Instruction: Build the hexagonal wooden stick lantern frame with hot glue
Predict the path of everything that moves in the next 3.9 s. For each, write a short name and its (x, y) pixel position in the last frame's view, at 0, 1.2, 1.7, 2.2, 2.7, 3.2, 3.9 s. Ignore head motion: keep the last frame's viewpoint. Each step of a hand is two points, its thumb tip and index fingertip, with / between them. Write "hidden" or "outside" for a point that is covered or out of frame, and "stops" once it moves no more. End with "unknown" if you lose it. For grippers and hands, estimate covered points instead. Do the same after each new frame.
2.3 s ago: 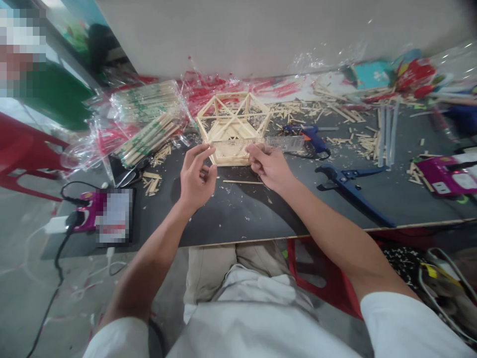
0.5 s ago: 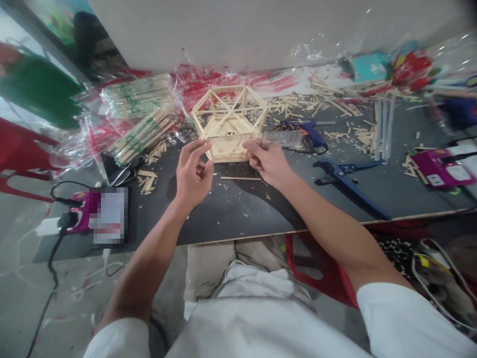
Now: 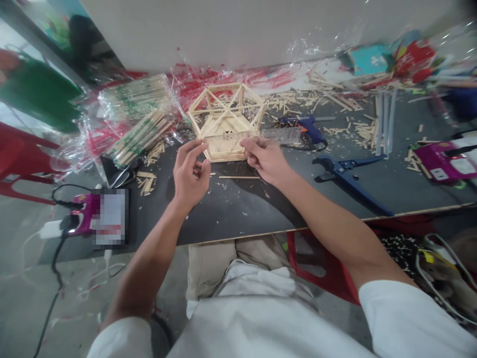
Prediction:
clear plastic ruler: (254, 140) (254, 141) (256, 148) (255, 177) (258, 196) (253, 188) (245, 181)
thin wooden stick: (239, 177) (239, 177) (239, 177) (239, 177) (237, 171) (234, 164) (226, 166)
left hand: (208, 160)/(209, 147) (209, 159)/(209, 147) (215, 165)/(212, 155) (206, 155)/(212, 163) (220, 165)/(222, 169) (224, 165)/(218, 164) (226, 166)/(228, 171)
right hand: (238, 136)/(248, 150) (241, 140)/(248, 151) (236, 150)/(242, 160) (238, 186)/(236, 179) (241, 180)/(243, 181) (239, 170)/(245, 169) (231, 171)/(232, 171)

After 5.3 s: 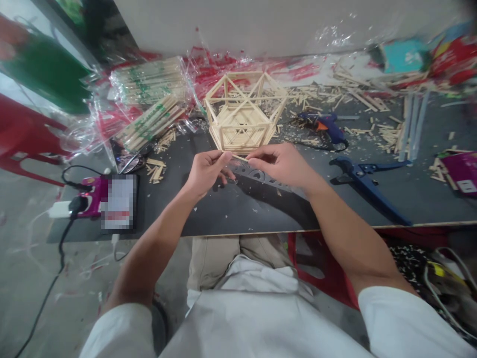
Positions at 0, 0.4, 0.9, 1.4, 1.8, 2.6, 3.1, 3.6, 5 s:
clear plastic ruler: (261, 176) (261, 173) (261, 168) (261, 168) (262, 167) (252, 179) stops
thin wooden stick: (242, 158) (247, 157) (246, 154) (245, 154) (245, 154) (253, 153) (246, 159) (245, 158) (251, 160)
blue cutting pliers: (362, 180) (362, 180) (362, 180) (362, 180) (362, 180) (362, 180) (362, 180) (362, 180) (343, 185)
left hand: (238, 152)/(235, 162) (236, 149)/(232, 160) (233, 146)/(230, 156) (232, 146)/(230, 156) (233, 146)/(230, 157) (237, 163)/(252, 148) (237, 165)/(241, 161) (236, 165)/(241, 164) (241, 166)/(245, 163)
right hand: (249, 162)/(247, 165) (255, 164)/(253, 165) (257, 163)/(255, 163) (255, 162)/(256, 163) (255, 163)/(256, 163) (258, 159)/(254, 161) (253, 165)/(245, 166) (251, 163)/(244, 164) (335, 197)/(337, 187)

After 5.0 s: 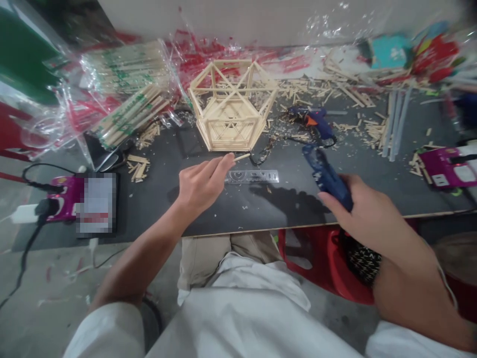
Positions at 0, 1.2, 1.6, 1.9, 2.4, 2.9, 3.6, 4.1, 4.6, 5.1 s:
blue cutting pliers: (330, 182) (249, 181) (251, 179) (253, 179) (249, 181) (252, 179) (250, 180) (253, 177) stops
left hand: (229, 164)/(233, 160) (227, 167)/(225, 171) (228, 169)/(235, 161) (230, 169)/(236, 165) (229, 169)/(231, 171) (229, 171)/(235, 164) stops
right hand: (323, 193)/(324, 183) (243, 197)/(253, 177) (244, 196)/(255, 177) (246, 196)/(255, 177) (244, 196)/(253, 176) (248, 194)/(251, 179) (247, 195)/(250, 180) (252, 193)/(249, 177) (252, 193)/(248, 178) (247, 189)/(258, 192)

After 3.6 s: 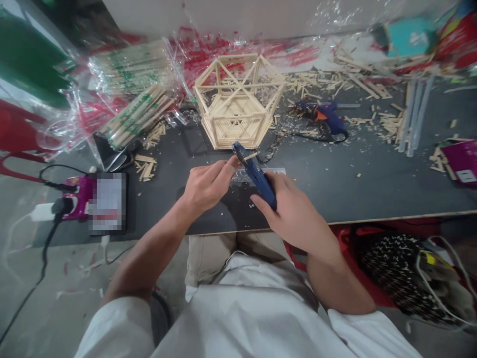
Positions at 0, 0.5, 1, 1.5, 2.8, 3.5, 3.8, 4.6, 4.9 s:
thin wooden stick: (244, 158) (246, 158) (244, 158) (242, 157) (225, 213) hidden hidden (249, 108) (241, 109)
blue cutting pliers: (257, 178) (260, 175) (259, 176) (259, 174) (290, 186) (350, 167) (356, 166) (362, 168) (362, 168)
left hand: (234, 169)/(240, 162) (237, 169)/(241, 161) (237, 168)/(241, 159) (236, 167)/(238, 160) (216, 218)/(229, 223) unknown
right hand: (253, 193)/(257, 177) (258, 191)/(256, 175) (259, 191)/(255, 176) (253, 187)/(265, 190) (290, 192)/(304, 198) (347, 175)/(362, 152) (344, 168)/(353, 152) (266, 107)/(264, 114) (264, 111)/(260, 115)

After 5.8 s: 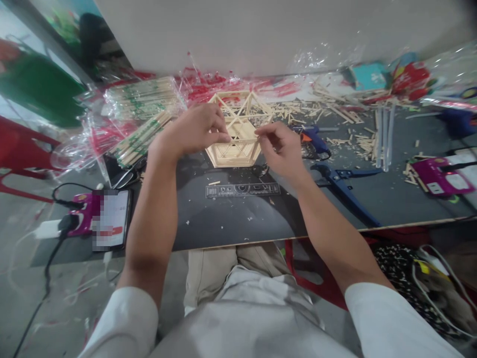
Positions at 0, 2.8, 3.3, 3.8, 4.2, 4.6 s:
thin wooden stick: (240, 141) (237, 146) (243, 141) (246, 131) (242, 117) (241, 117)
blue hot glue gun with orange trigger: (312, 134) (312, 134) (300, 132) (310, 122) (303, 111) (308, 104)
left hand: (230, 138)/(225, 140) (233, 145)/(224, 149) (237, 144)/(232, 147) (239, 138)/(235, 141) (224, 128)/(219, 131) (221, 127)/(216, 129)

